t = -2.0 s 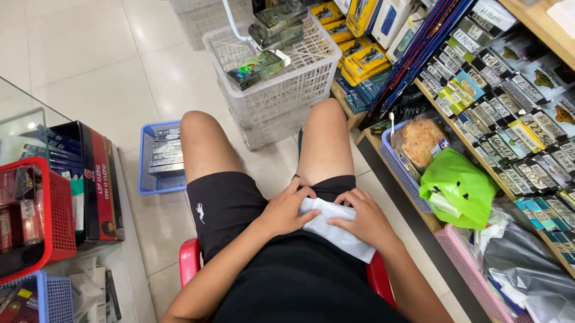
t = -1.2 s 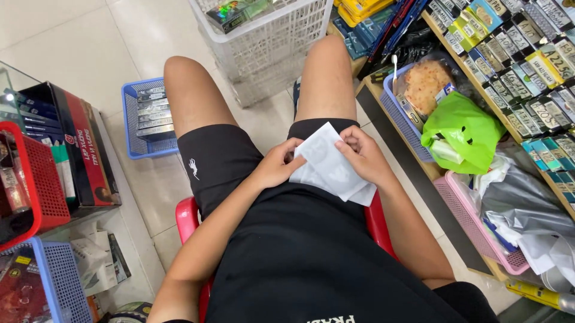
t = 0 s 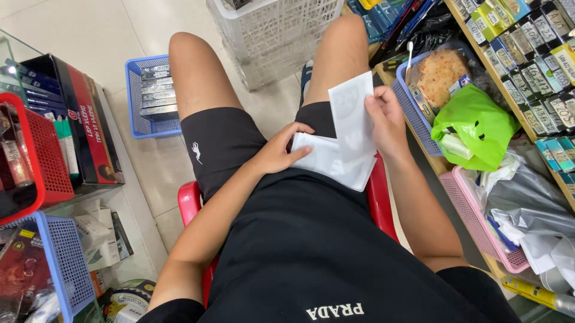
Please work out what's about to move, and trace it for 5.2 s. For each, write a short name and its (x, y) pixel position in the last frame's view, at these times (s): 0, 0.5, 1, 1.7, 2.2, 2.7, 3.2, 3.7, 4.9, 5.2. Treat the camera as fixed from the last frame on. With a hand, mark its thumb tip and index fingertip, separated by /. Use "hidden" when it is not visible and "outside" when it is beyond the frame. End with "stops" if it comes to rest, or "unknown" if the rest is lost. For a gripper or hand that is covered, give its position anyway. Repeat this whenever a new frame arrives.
white paper sleeve: (353, 121) (295, 95) (278, 167) (291, 201) (298, 172) (300, 182) (315, 186) (314, 182) (283, 154) (276, 173)
stack of white paper sleeves: (330, 161) (334, 189) stops
left hand: (311, 152)/(312, 134) (321, 143)/(272, 115) (281, 187)/(276, 115) (279, 228)/(313, 188) (272, 212)/(319, 173) (302, 191)/(318, 184) (320, 199)/(332, 191) (315, 195)/(324, 181) (270, 160)/(314, 150) (265, 165)/(316, 168)
right hand: (368, 97)/(367, 100) (316, 82)/(327, 78) (345, 112)/(346, 104) (308, 215)/(304, 199) (334, 149)/(340, 142) (322, 179)/(319, 171) (337, 188)/(330, 180) (339, 181)/(332, 177) (313, 135)/(310, 125) (308, 137)/(309, 121)

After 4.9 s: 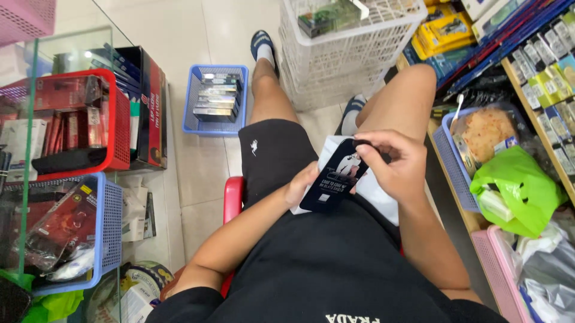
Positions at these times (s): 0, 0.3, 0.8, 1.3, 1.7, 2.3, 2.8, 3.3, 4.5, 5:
white paper sleeve: (323, 161) (314, 178) (298, 200) (301, 207) (298, 216) (314, 166) (310, 141) (319, 144) (320, 132) (323, 154)
black glass screen protector: (334, 175) (333, 178) (319, 151) (326, 156) (339, 172) (385, 182) (341, 202) (343, 199) (341, 168) (472, 166)
left hand: (313, 164)/(352, 164) (307, 168)/(352, 182) (294, 136)/(346, 137) (299, 145)/(338, 149) (316, 155)/(354, 169) (313, 182)/(353, 137) (305, 149)/(346, 93) (308, 153)/(351, 100) (310, 118)/(316, 114) (329, 153)/(336, 142)
right hand: (358, 148)/(357, 138) (354, 148)/(359, 133) (304, 229)/(293, 196) (325, 228)/(301, 179) (353, 158)/(347, 106) (399, 148)/(396, 137) (339, 181)/(331, 175) (341, 173)/(333, 172) (352, 166)/(351, 157) (522, 175)/(555, 151)

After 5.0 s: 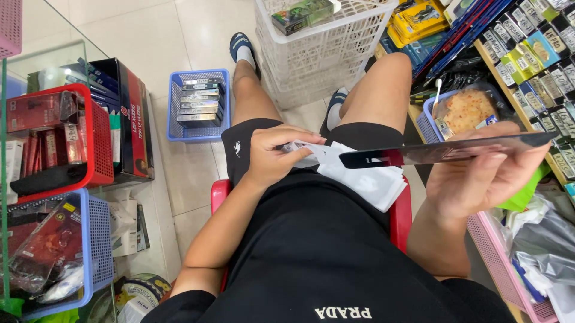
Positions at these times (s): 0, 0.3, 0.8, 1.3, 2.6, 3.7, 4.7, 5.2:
white paper sleeve: (304, 150) (310, 153) (307, 150) (318, 148) (321, 127) (353, 54) (378, 83) (371, 104)
black glass screen protector: (445, 150) (399, 149) (378, 141) (360, 134) hidden hidden hidden hidden
dark green cardboard box: (303, 15) (303, 15) (303, 15) (303, 15) (303, 15) hidden (271, 86) (278, 95)
left hand: (309, 149)/(315, 137) (315, 149)/(317, 139) (310, 143)/(311, 139) (318, 145)/(319, 138) (318, 123)/(319, 116) unknown
right hand: (491, 153)/(520, 128) (442, 160)/(459, 153) (422, 143)/(438, 146) (390, 132)/(423, 124) (343, 128)/(344, 106) (381, 57)/(386, 49) (414, 110)/(451, 105) (401, 110)/(427, 104)

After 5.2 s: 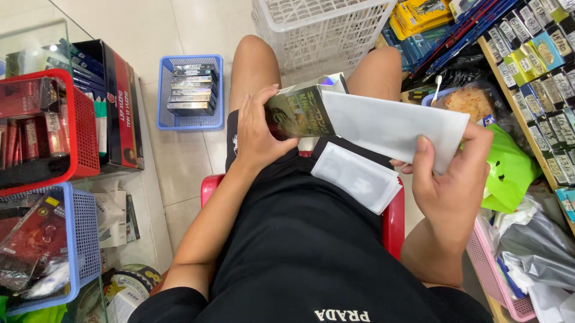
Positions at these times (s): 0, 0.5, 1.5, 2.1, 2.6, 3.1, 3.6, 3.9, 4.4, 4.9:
dark green cardboard box: (303, 110) (314, 106) hidden hidden outside stops
white paper sleeve: hidden hidden hidden (355, 145) (369, 143) (343, 157) (342, 172) (333, 178) (330, 178) (325, 169)
stack of white paper sleeves: (356, 177) (356, 177) (342, 151) (346, 155) (379, 184) stops
right hand: (422, 136)/(447, 133) (387, 141)/(402, 100) (333, 139)/(335, 108) (358, 139)/(361, 128) (375, 138)/(375, 109) (357, 142)/(369, 117) (384, 156)/(375, 155) (369, 177)/(368, 167) (360, 176)/(359, 168) (363, 162)/(367, 152)

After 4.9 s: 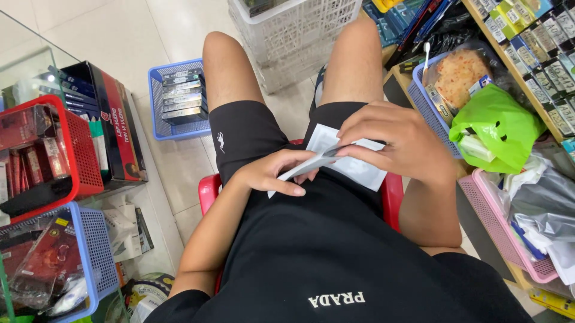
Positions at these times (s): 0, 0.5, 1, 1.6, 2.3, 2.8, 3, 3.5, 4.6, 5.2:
white paper sleeve: (307, 165) (306, 161) (317, 169) (319, 162) (294, 160) (252, 135) (251, 139) (264, 135) (286, 164) (292, 169)
black glass screen protector: (332, 152) (332, 141) (334, 164) (343, 147) (324, 165) (278, 134) (282, 136) (290, 128) (375, 176) (373, 154)
left hand: (302, 196)/(326, 169) (304, 193)/(325, 168) (316, 189)/(334, 168) (314, 185)/(329, 170) (296, 190)/(327, 140) (255, 165)/(306, 131) (250, 160)/(306, 129) (256, 144)/(308, 135) (292, 161)/(294, 158) (300, 171)/(297, 162)
right hand: (341, 152)/(343, 141) (345, 163)/(335, 157) (345, 182)/(349, 168) (364, 138)/(366, 131) (338, 125)/(338, 112) (299, 221)/(280, 194) (292, 229)/(269, 200) (303, 210)/(271, 166) (372, 170)/(379, 154) (389, 156)/(425, 139)

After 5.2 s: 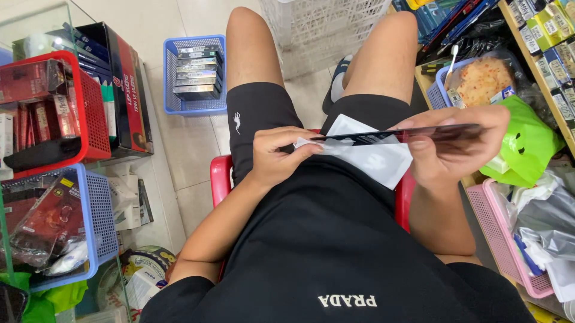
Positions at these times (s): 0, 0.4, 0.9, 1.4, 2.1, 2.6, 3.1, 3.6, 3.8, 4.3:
white paper sleeve: (311, 145) (311, 145) (311, 147) (310, 149) (315, 146) (316, 145) (320, 148) (315, 144) (318, 142) (324, 142)
black glass screen protector: (400, 135) (400, 137) (399, 133) (373, 143) (341, 128) (349, 124) (353, 122) (353, 122) (355, 121) (358, 120)
left hand: (319, 148)/(317, 140) (317, 145)/(315, 138) (314, 145)/(311, 140) (316, 148)/(315, 141) (317, 149)/(316, 130) (321, 146)/(315, 113) (324, 151)/(316, 114) (326, 146)/(314, 112) (327, 146)/(316, 112) (330, 153)/(325, 116)
right hand: (418, 136)/(457, 123) (420, 138)/(462, 122) (416, 135)/(464, 123) (378, 140)/(439, 118) (359, 127)/(368, 106) (340, 142)/(347, 127) (344, 138)/(347, 129) (340, 152)/(344, 135) (343, 146)/(348, 138) (346, 156)/(357, 143)

